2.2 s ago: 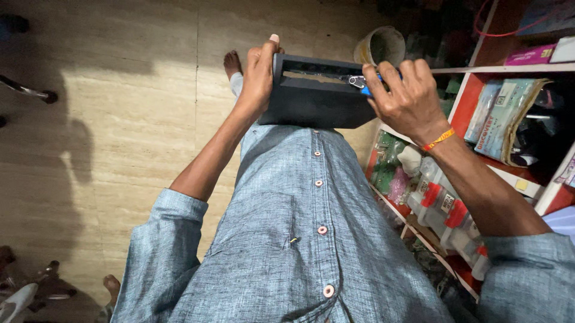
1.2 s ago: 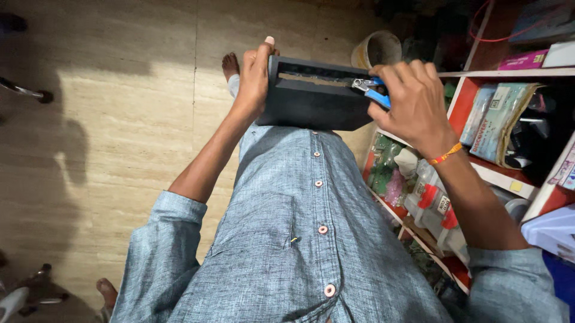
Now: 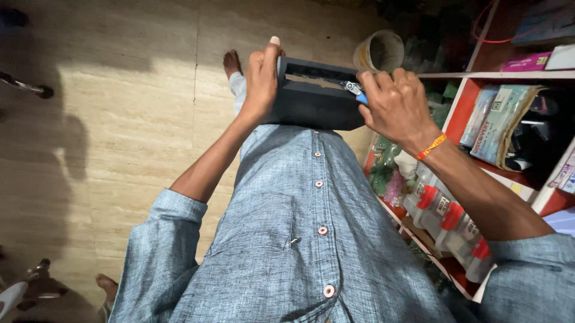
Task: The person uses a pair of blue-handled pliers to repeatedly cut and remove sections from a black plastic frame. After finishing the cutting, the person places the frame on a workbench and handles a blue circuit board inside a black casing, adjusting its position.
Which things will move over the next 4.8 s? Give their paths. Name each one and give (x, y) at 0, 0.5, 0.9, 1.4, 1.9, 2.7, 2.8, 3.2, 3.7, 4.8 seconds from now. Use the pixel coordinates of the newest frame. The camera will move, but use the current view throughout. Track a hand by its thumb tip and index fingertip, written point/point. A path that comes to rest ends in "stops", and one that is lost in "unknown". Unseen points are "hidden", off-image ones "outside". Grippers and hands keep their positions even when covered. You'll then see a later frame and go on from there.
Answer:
blue-handled pliers: (365, 92) (368, 87) (367, 79) (352, 78) (368, 73) (362, 80) (363, 82) (361, 89) (362, 80) (388, 89)
left hand: (273, 40)/(275, 74) (277, 40)/(277, 72) (272, 39)/(276, 65) (278, 36)/(283, 54) (270, 36)/(277, 58) (274, 38)/(275, 69) (274, 37)/(278, 64) (273, 38)/(276, 67) (274, 39)/(276, 71) (268, 41)/(271, 66)
right hand: (364, 106)/(370, 84) (363, 103)/(369, 74) (365, 93)/(367, 57) (352, 82)/(360, 70) (363, 87)/(372, 60) (362, 81)/(358, 57) (363, 89)/(359, 61) (359, 99)/(358, 57) (361, 88)/(351, 52) (381, 109)/(377, 73)

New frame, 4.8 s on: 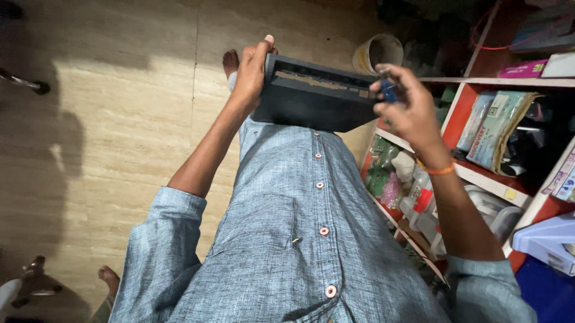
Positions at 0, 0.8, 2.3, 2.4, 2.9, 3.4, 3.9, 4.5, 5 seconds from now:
blue-handled pliers: (388, 89) (351, 88) (352, 96) (356, 97) (362, 92) (349, 85) stops
left hand: (268, 38)/(271, 63) (269, 39)/(274, 62) (272, 38)/(274, 67) (271, 40)/(276, 65) (268, 38)/(268, 65) (267, 39)/(265, 69) (267, 40)/(266, 68) (270, 40)/(270, 67) (280, 47)/(279, 74)
right hand: (381, 109)/(378, 73) (341, 109)/(340, 78) (335, 108)/(356, 88) (338, 104)/(355, 90) (361, 105)/(357, 76) (348, 98)/(339, 70) (348, 98)/(340, 67) (349, 101)/(350, 72) (345, 97)/(348, 75)

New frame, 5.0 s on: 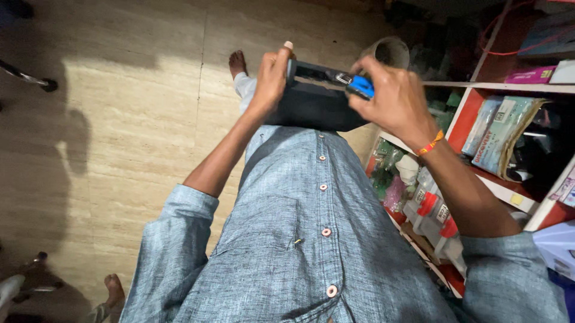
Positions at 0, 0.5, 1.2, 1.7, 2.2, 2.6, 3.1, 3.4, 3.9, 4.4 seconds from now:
black plastic casing: (323, 96) (320, 96) (320, 93) (321, 100) (315, 98) (316, 94) (323, 83) (320, 77) (336, 70) (346, 79)
blue-handled pliers: (360, 86) (360, 89) (357, 80) (378, 80) (337, 97) (326, 97) (323, 99) (321, 105) (435, 98) (408, 116)
left hand: (288, 47)/(286, 74) (278, 41)/(275, 69) (275, 41)/(276, 68) (269, 46)/(269, 71) (250, 48)/(253, 79) (257, 53)/(257, 86) (263, 54)/(265, 89) (264, 56)/(269, 88) (244, 50)/(250, 80) (245, 62)/(251, 92)
right hand: (353, 99)/(357, 76) (354, 102)/(354, 74) (356, 84)/(351, 64) (370, 93)/(382, 63) (329, 109)/(328, 78) (315, 110)/(316, 75) (311, 111)/(319, 76) (307, 111)/(315, 89) (460, 91)/(439, 74) (417, 108)/(412, 97)

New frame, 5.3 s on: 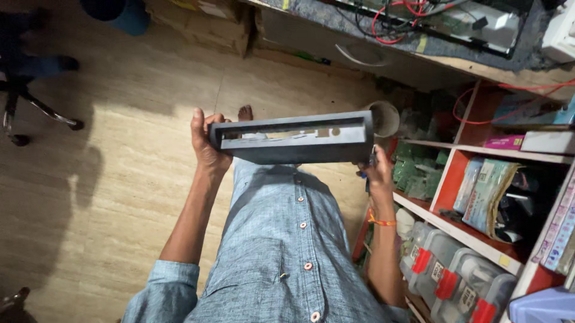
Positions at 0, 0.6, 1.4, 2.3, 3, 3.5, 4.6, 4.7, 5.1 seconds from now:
black plastic casing: (293, 139) (312, 131) (292, 71) (294, 54) (249, 45) (249, 38) (275, 64) (277, 66) (282, 73)
blue-handled pliers: (368, 170) (398, 168) (366, 200) (372, 182) (360, 75) (363, 62) stops
blue circuit board: hidden hidden outside outside outside outside outside outside (228, 72)
left hand: (192, 111)/(212, 136) (161, 50)/(207, 62) outside/(220, 7) (188, 5)/(219, 7) (154, 48)/(179, 42) (156, 52)/(181, 36) (185, 51)/(215, 43) (191, 49)/(220, 44) (199, 48)/(229, 50)
right hand: (360, 162)/(365, 143) (385, 164)/(397, 161) (345, 195)/(366, 197) (368, 179)/(392, 173) (350, 75)/(357, 51) outside unknown

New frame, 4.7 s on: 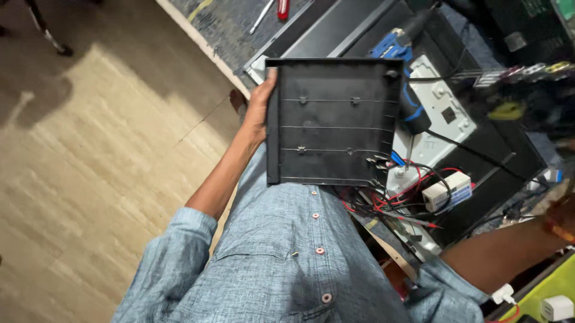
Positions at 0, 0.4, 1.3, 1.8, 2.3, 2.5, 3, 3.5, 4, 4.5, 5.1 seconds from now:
blue circuit board: (521, 72) (316, 110) (312, 109) (318, 109) stops
left hand: (271, 71)/(291, 80) (278, 74)/(295, 89) (275, 75)/(294, 89) (279, 79)/(292, 99) (301, 109)/(282, 89) (297, 106)/(284, 94) (298, 110)/(281, 89) (281, 91)/(273, 64) (278, 90)/(271, 64) (280, 90)/(272, 63) (303, 109)/(273, 62)
right hand: (507, 121)/(523, 100) (325, 84)/(325, 69) (334, 75)/(333, 66) (341, 107)/(362, 82) (343, 104)/(362, 85) (342, 106)/(361, 84) (341, 105)/(360, 84) (336, 108)/(359, 85) (312, 158)/(325, 108) stops

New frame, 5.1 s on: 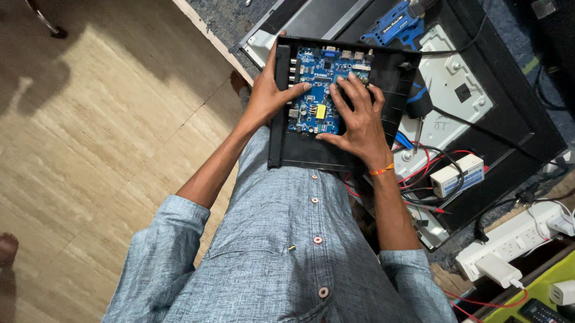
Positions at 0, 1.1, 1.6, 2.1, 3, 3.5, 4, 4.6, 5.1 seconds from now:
left hand: (310, 87)/(280, 32) (308, 71)/(288, 30) (308, 63)/(286, 32) (274, 46)/(287, 32) (270, 46)/(287, 34) (300, 83)/(285, 29) (296, 82)/(287, 56) (282, 75)/(292, 70) (281, 75)/(285, 73)

